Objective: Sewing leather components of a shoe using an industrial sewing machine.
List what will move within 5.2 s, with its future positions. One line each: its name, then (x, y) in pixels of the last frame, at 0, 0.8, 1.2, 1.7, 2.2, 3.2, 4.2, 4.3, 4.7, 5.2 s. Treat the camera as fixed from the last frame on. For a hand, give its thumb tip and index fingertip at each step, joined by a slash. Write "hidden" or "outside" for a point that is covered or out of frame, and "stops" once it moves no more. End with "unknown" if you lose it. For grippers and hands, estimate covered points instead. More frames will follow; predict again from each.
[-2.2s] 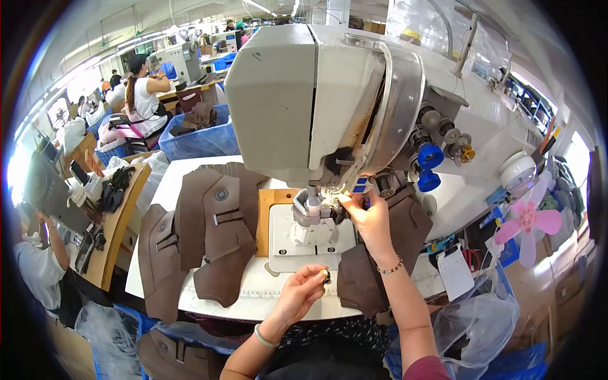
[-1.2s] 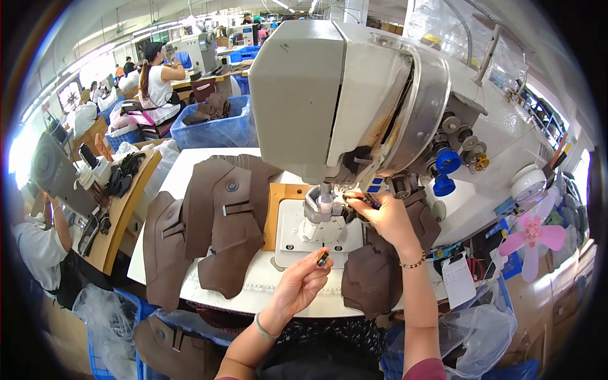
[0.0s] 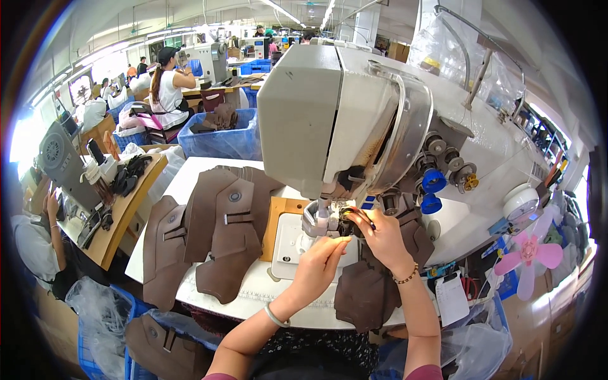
blue-handled thread snips: (364, 218) (371, 223) (371, 218) (349, 254) (361, 248) (379, 237) (454, 258) (454, 285) (425, 294) (425, 297)
small thread bobbin: (342, 243) hidden hidden (334, 265) hidden hidden hidden hidden hidden hidden
metal bobbin cover: hidden hidden hidden (366, 226) (366, 226) (345, 214) stops
left hand: (342, 247)/(348, 237) (345, 249)/(351, 239) (332, 236)/(341, 239) (314, 260)/(324, 263) (321, 194)/(323, 193) (304, 173)/(312, 173) (233, 281)/(243, 277) (230, 318)/(234, 316) (239, 331)/(232, 331) (205, 199)/(192, 202)
right hand: (353, 222)/(354, 211) (356, 224)/(357, 212) (350, 220)/(351, 215) (340, 251)/(329, 234) (382, 175)/(383, 183) (354, 206)/(355, 217) (445, 262)/(458, 248) (447, 288)/(455, 283) (425, 293)/(432, 288) (386, 297)/(391, 299)

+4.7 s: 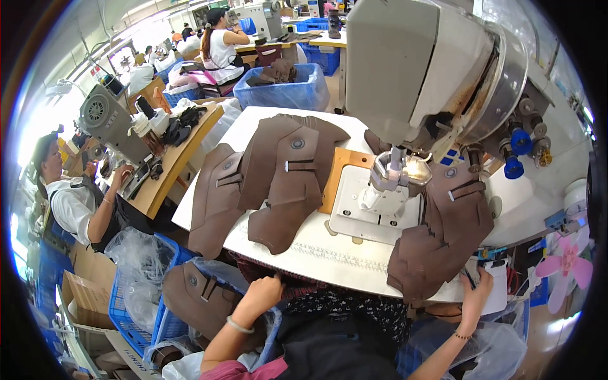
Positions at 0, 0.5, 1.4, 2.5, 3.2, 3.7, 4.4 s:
brown leather shoe upper: (293, 185) (292, 184) (285, 257) (281, 261) (287, 255) (358, 285) (404, 222)
left hand: (282, 285)/(274, 285) (263, 146)/(248, 149) (307, 295)/(307, 293) (311, 301)/(311, 295) (298, 290)/(305, 272) (342, 286)/(328, 268) (377, 172)/(382, 187)
right hand: (471, 275)/(478, 271) (440, 270)/(445, 273) (340, 281)/(337, 268) (324, 268)/(326, 262) (316, 275)/(323, 247) (392, 284)/(393, 258) (458, 163)/(451, 167)

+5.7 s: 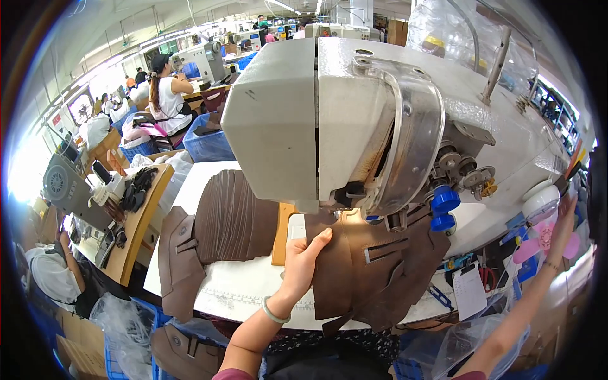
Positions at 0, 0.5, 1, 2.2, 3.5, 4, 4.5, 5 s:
left hand: (327, 231)/(335, 244) (326, 233)/(333, 253) (326, 232)/(336, 250) (334, 250)/(348, 240) stops
right hand: (573, 199)/(567, 190) (571, 189)/(564, 181) (569, 193)/(561, 184) (572, 210)/(569, 206) (405, 233)/(395, 243) (381, 219)/(390, 228) (421, 226)/(419, 222) (574, 184)/(566, 178)

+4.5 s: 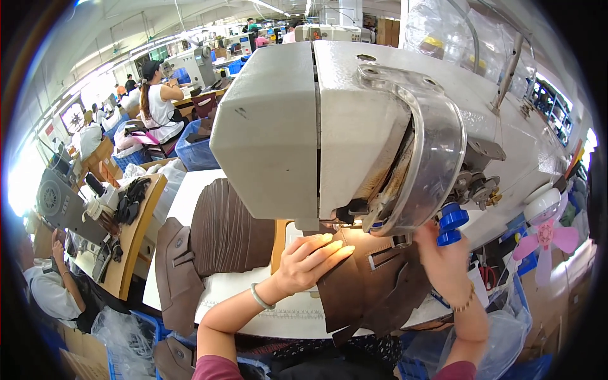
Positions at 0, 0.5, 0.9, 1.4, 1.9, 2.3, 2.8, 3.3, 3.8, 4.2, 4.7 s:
brown leather shoe upper: (366, 270) (367, 270) (366, 271) (365, 271) (361, 272) (361, 271) (358, 272) (357, 269) stops
right hand: (425, 234)/(423, 230) (573, 183)/(565, 176) (570, 189)/(561, 181) (569, 194)/(561, 185) (576, 177)/(569, 171) (571, 184)/(562, 177) (570, 189)/(560, 182) (573, 179)/(564, 174) (571, 191)/(562, 182) (573, 182)/(564, 175) (570, 188)/(560, 180)

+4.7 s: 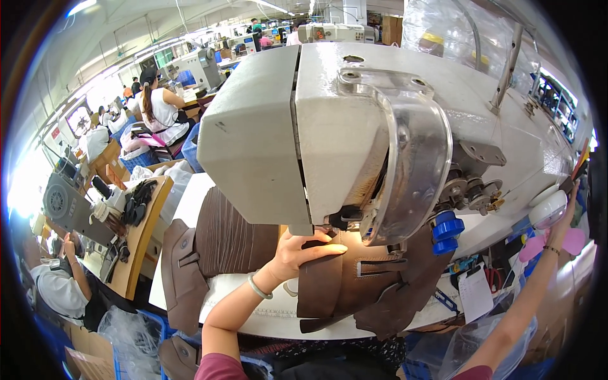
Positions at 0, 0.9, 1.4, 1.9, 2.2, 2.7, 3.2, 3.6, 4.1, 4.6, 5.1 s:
left hand: (328, 257)/(339, 249) (328, 258)/(339, 248) (328, 256)/(340, 246) (318, 267)/(332, 259) (316, 267)/(324, 249) (319, 272)/(333, 258) (322, 273)/(335, 262) (325, 270)/(336, 263) (321, 273)/(335, 260) (321, 267)/(334, 256) (317, 272)/(332, 261)
right hand: (575, 186)/(565, 178) (574, 185)/(565, 178) (577, 208)/(579, 202) (378, 254)/(377, 249) (375, 252)/(373, 252) (377, 248)/(376, 250) (377, 249)/(375, 250) (378, 248)/(383, 241) (378, 247)/(377, 239) (377, 245)/(376, 236) (376, 244)/(373, 241)

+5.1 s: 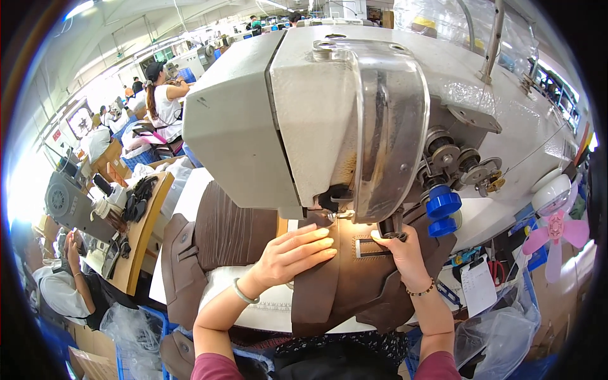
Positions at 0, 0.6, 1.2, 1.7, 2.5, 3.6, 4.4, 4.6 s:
brown leather shoe upper: (351, 254) (356, 253) (357, 250) (356, 247) (353, 248) (356, 245) stops
left hand: (317, 262)/(333, 250) (324, 261)/(336, 251) (324, 256)/(335, 247) (323, 252)/(335, 242) (319, 258)/(332, 239) (313, 259)/(335, 235) (310, 260)/(329, 243) (312, 264)/(329, 247)
right hand: (377, 234)/(374, 230) (383, 232)/(379, 224) (382, 233)/(384, 221) (382, 229)/(385, 219) (378, 233)/(375, 226) (380, 229)/(381, 223) (374, 236)/(379, 218) (373, 234)/(377, 219)

